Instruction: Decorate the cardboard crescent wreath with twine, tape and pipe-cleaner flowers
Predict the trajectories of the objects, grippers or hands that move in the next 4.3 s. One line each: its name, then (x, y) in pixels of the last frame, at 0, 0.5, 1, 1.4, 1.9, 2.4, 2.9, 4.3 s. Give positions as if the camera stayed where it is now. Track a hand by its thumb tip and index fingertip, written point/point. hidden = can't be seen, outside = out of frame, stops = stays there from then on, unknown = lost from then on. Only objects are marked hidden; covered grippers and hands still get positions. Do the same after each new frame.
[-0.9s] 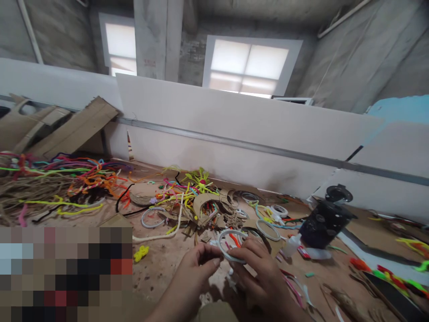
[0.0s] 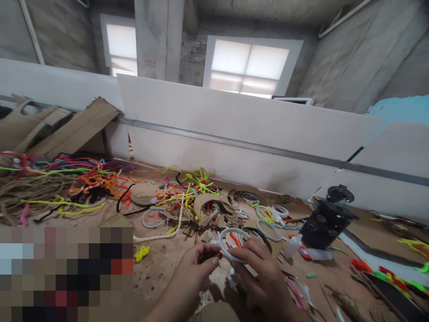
white tape roll: (235, 244) (235, 244) (234, 245) (233, 246) (232, 248) (235, 259) (240, 262) (262, 259)
cardboard crescent: (218, 312) (218, 312) (218, 312) (218, 312) (218, 312) (218, 312) hidden (221, 250)
left hand: (223, 260)/(220, 251) (223, 259)/(220, 251) (221, 259)/(218, 252) (224, 255)/(218, 257) (219, 255)/(214, 257) (221, 254)/(219, 260) (220, 253)/(220, 259) (214, 249)/(205, 252)
right hand: (235, 262)/(227, 256) (235, 262)/(228, 258) (235, 263)/(228, 258) (233, 265)/(226, 261) (232, 266)/(226, 262) (232, 262)/(227, 258) (235, 254)/(231, 255) (253, 253)/(248, 260)

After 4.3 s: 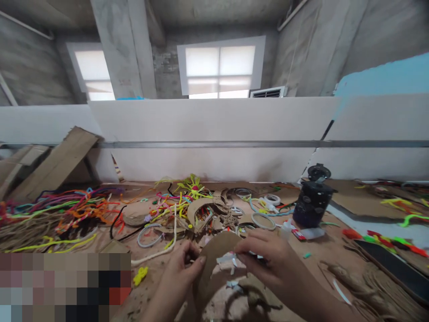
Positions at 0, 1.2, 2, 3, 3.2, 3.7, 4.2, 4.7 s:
white tape roll: (249, 255) (245, 272) (249, 275) (253, 283) (256, 287) (254, 281) (246, 274) (220, 286)
cardboard crescent: (212, 255) (217, 263) (220, 265) (223, 266) (223, 271) (220, 270) (217, 268) (206, 266)
left hand: (207, 255)/(199, 260) (214, 281)/(216, 256) (222, 261)/(224, 264) (225, 264)/(227, 273) (230, 266)/(227, 278) (221, 262)/(221, 271) (214, 259)/(211, 268) (200, 252)/(198, 262)
right hand: (241, 251)/(237, 259) (234, 263)/(232, 267) (235, 260)/(232, 266) (235, 261)/(231, 257) (234, 267)/(232, 265) (243, 267)/(233, 261) (240, 257)/(230, 255) (229, 262)/(223, 260)

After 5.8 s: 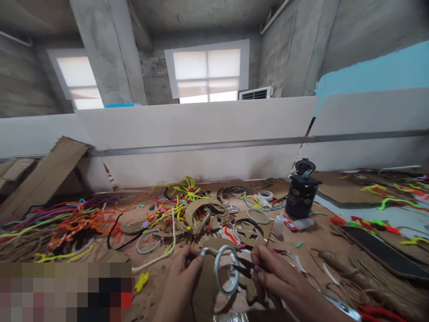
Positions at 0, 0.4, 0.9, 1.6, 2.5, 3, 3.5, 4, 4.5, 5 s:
white tape roll: (227, 270) (229, 269) (232, 269) (237, 278) (258, 244) (266, 231) (281, 240) (298, 250) stops
cardboard crescent: (206, 270) (211, 275) (214, 281) (218, 282) (206, 265) (200, 248) (204, 253) (206, 259) (214, 277) (218, 272)
small metal snips: (247, 267) (233, 264) (223, 260) (224, 258) (261, 236) (280, 225) hidden hidden hidden hidden
left hand: (206, 256)/(202, 261) (212, 256)/(207, 262) (216, 257)/(211, 263) (218, 262)/(214, 266) (208, 255)/(203, 256) (200, 243)/(197, 244) (200, 247)/(198, 252) (204, 251)/(201, 257) (210, 256)/(210, 259) (214, 258)/(211, 264)
right hand: (255, 268)/(256, 274) (233, 270)/(232, 270) (229, 265)/(230, 265) (228, 262)/(230, 269) unknown

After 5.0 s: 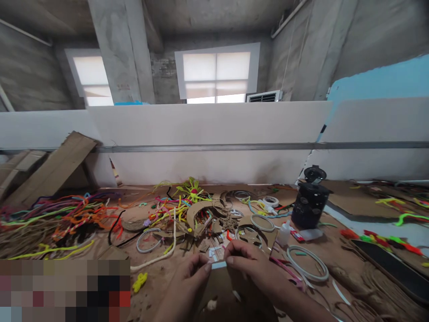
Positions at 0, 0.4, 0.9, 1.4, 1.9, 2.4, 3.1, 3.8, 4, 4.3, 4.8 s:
left hand: (216, 264)/(212, 270) (217, 266)/(214, 269) (217, 263)/(217, 269) (218, 269)/(217, 270) (221, 268)/(223, 267) (221, 270)/(227, 268) (223, 269)/(227, 268) (226, 267)/(229, 269) stops
right hand: (227, 263)/(228, 264) (225, 263)/(230, 265) (227, 262)/(230, 263) (226, 259)/(230, 260) (226, 268)/(226, 272) stops

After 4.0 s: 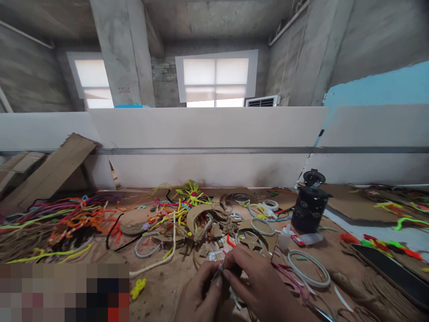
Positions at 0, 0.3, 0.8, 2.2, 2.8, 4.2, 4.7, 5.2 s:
left hand: (227, 272)/(230, 275) (229, 274)/(232, 277) (228, 274)/(230, 275) (227, 273)/(228, 277) (225, 271)/(225, 280) (223, 274)/(224, 279) (223, 276)/(223, 283) (222, 273)/(222, 277)

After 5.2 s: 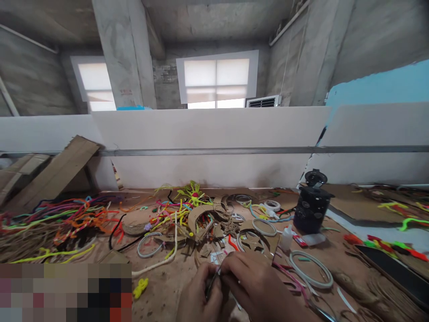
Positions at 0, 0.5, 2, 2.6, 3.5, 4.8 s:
cardboard crescent: (212, 284) (213, 285) (213, 282) (213, 282) (214, 280) (215, 275)

